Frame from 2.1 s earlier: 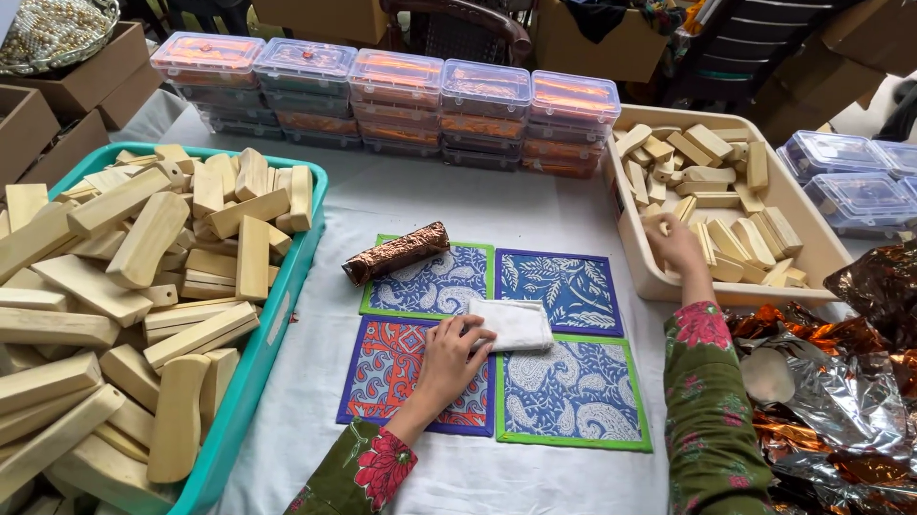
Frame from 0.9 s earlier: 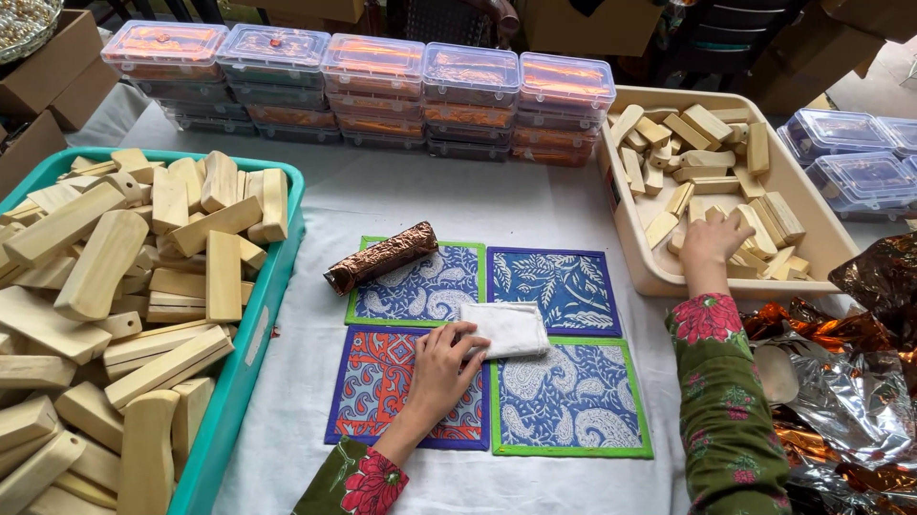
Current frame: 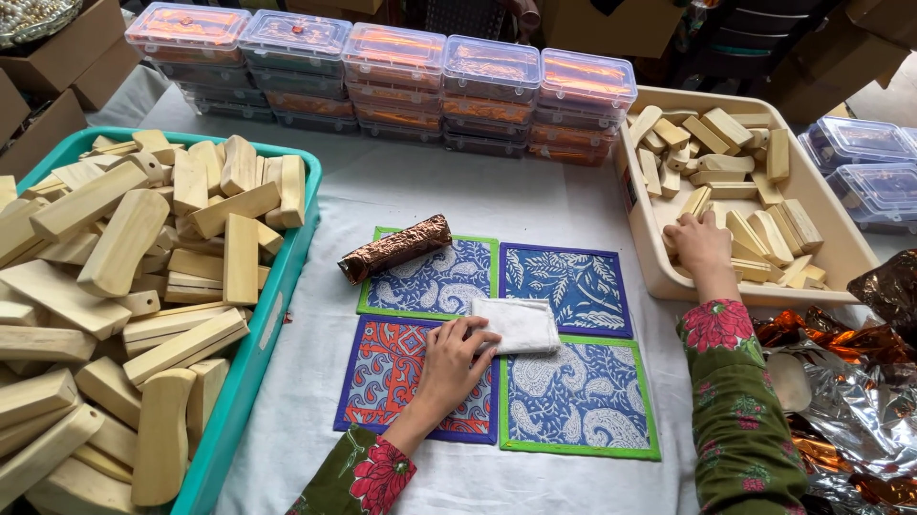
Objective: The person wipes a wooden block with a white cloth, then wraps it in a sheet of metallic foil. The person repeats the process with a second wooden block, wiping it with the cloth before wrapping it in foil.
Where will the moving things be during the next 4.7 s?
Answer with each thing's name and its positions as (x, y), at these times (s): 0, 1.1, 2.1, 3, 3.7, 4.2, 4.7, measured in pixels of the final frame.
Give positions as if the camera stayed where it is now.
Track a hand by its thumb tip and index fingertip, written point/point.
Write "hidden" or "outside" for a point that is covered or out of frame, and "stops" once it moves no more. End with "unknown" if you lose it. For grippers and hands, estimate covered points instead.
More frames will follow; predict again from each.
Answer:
white cloth: (516, 325) (534, 351) (520, 325) (533, 326) (522, 326) (548, 313) (541, 319)
curved pale wooden block: hidden (509, 328) (489, 315) hidden hidden (506, 326) (507, 329)
left hand: (492, 351)/(495, 340) (511, 359)/(503, 352) (502, 328)/(496, 288) (503, 337)/(482, 303) (484, 311)/(458, 279) (487, 319)/(476, 299) (525, 369)/(510, 319)
right hand: (679, 249)/(666, 233) (524, 314)/(523, 280) (503, 347)/(521, 321) (575, 300)/(573, 293) (551, 303)/(572, 279) (553, 308)/(563, 286) (550, 305)/(538, 289)

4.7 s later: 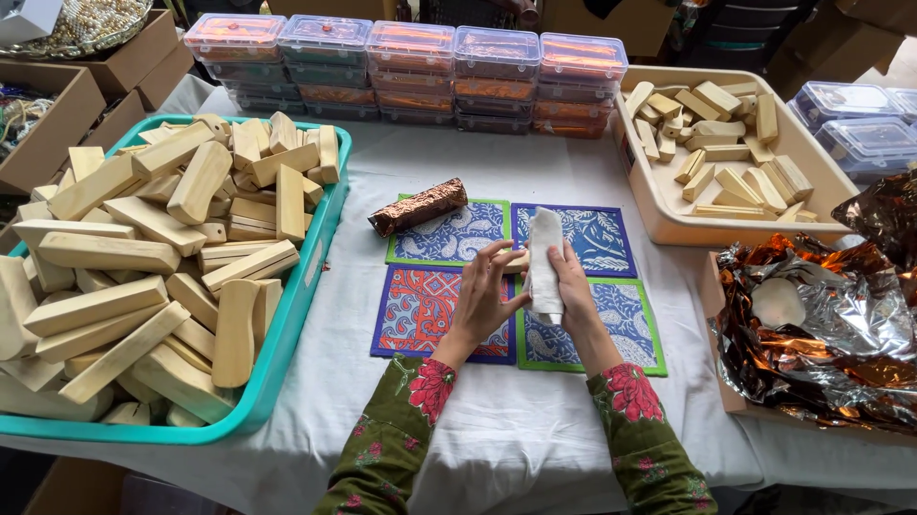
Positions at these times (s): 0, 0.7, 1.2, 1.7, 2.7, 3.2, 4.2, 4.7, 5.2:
white cloth: (546, 262) (570, 255) (541, 261) (547, 266) (551, 252) (525, 265) (523, 262) (555, 250) (559, 249)
curved pale wooden block: (514, 262) (537, 266) (532, 258) (517, 256) (539, 267) (500, 250) (502, 257) (519, 259) (550, 273)
left hand: (532, 300)/(517, 249) (515, 271)/(522, 260) (545, 300)/(510, 234) (501, 257)/(491, 231) (545, 309)/(525, 244) (525, 278)/(488, 223) (524, 281)/(484, 223) (509, 260)/(489, 245) (546, 312)/(545, 272)
right hand: (553, 244)/(542, 235) (580, 238)/(569, 234) (554, 245)/(523, 248) (552, 248)/(541, 253) (563, 246)/(535, 242) (532, 256)/(520, 259) (531, 257)/(516, 253) (572, 245)/(554, 240) (573, 243)/(553, 241)

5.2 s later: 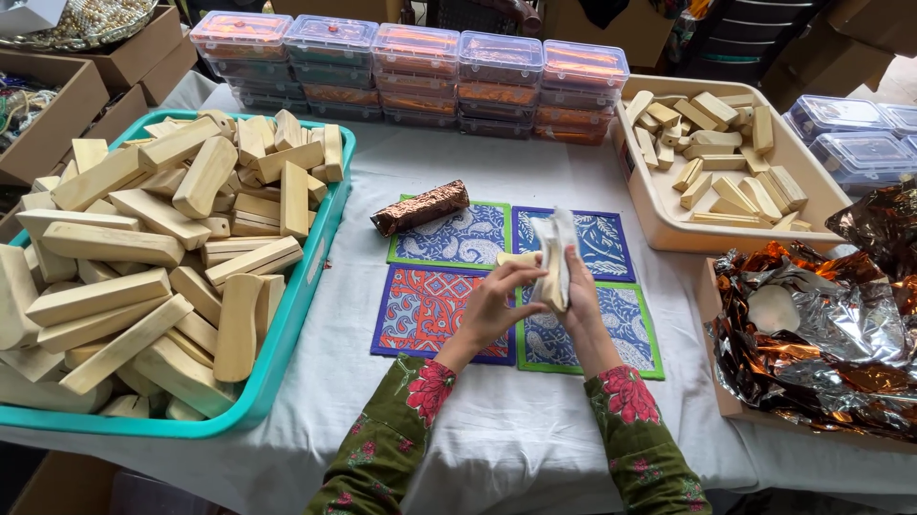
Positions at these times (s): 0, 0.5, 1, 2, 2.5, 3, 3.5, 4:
white cloth: (560, 250) (528, 265) (553, 249) (544, 262) (570, 242) (554, 237) (558, 257) (572, 249)
curved pale wooden block: (552, 275) (503, 249) (524, 258) (519, 251) (546, 261) (555, 264) (540, 236) (547, 236)
left hand: (547, 313)/(546, 273) (528, 282)/(485, 224) (522, 269)/(499, 260) (531, 275)/(488, 219) (517, 261)/(524, 248) (559, 310)/(545, 257) (533, 291)/(522, 258) (525, 298)/(522, 272)
right hand: (574, 245)/(554, 243) (533, 260)/(524, 256) (575, 244)/(554, 242) (547, 254)/(536, 252) (584, 241)/(573, 239) (572, 255)/(549, 246) (565, 250)/(557, 245) (581, 247)/(571, 248)

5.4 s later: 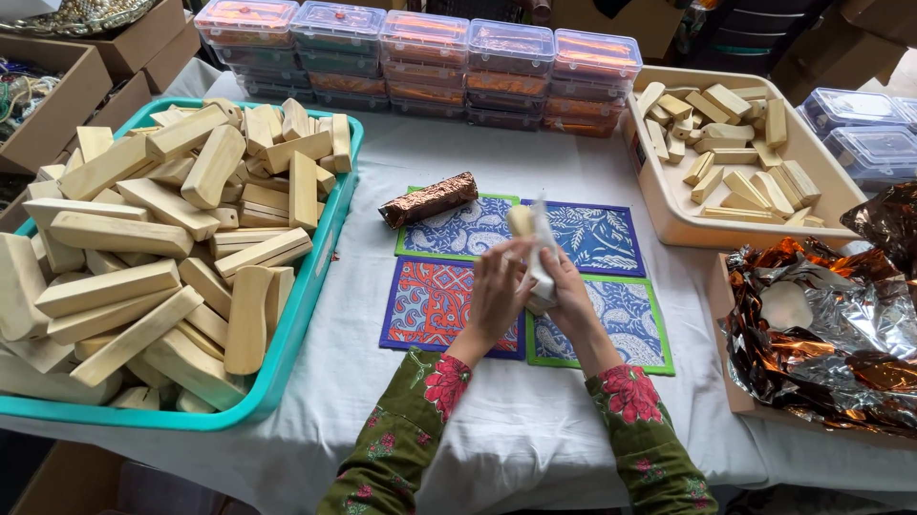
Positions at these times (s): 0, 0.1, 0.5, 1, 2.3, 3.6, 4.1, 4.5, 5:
white cloth: (542, 260) (536, 262) (564, 254) (566, 255) (545, 278) (540, 259) (572, 251) (587, 244) (530, 266)
curved pale wooden block: (521, 229) (510, 236) (525, 259) (509, 242) (547, 244) (526, 236) (548, 265) (578, 281) (512, 235)
left hand: (537, 279)/(529, 239) (531, 281)/(511, 224) (523, 275)/(510, 244) (517, 254)/(493, 251) (543, 284)/(528, 246) (549, 299)/(529, 238) (529, 270)/(525, 241) (568, 323)/(570, 280) (534, 282)/(502, 228)
right hand: (553, 248)/(532, 236) (542, 252)/(528, 245) (584, 238)/(561, 230) (592, 244)/(574, 231) (567, 249)/(536, 242) (555, 249)/(540, 239) (578, 242)/(565, 241) (620, 248)/(586, 240) (537, 257)/(528, 245)

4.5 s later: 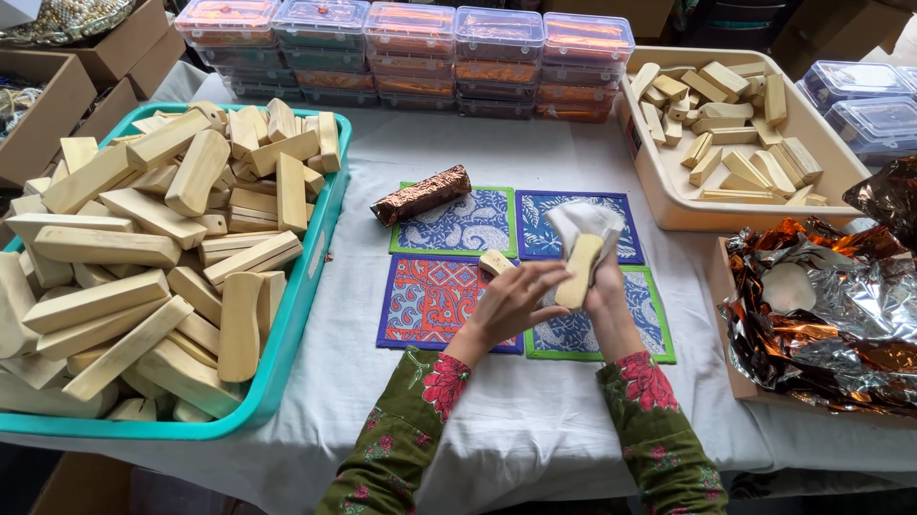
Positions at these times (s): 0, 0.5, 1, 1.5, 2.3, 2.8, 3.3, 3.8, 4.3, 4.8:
white cloth: (587, 232) (529, 257) (590, 229) (534, 247) (540, 262) (517, 243) (554, 249) (529, 258) (588, 229) (534, 236)
curved pale wooden block: (579, 270) (509, 225) (576, 275) (513, 220) (495, 213) (490, 218) (544, 249) (502, 238) (573, 268) (532, 264)
left hand: (569, 313)/(569, 270) (533, 273)/(498, 220) (568, 309)/(574, 263) (550, 278)/(543, 235) (491, 235)/(472, 217) (481, 231)/(471, 223) (554, 307)/(542, 247) (535, 279)/(491, 206) (559, 297)/(565, 265) (557, 299)/(516, 227)
right hand: (621, 235)/(587, 227) (536, 247)/(527, 236) (615, 226)/(599, 224) (542, 246)/(528, 239) (563, 238)/(545, 252) (521, 258)/(533, 229) (564, 237)/(549, 231) (533, 250)/(522, 240) (605, 226)/(593, 227) (551, 236)/(534, 222)

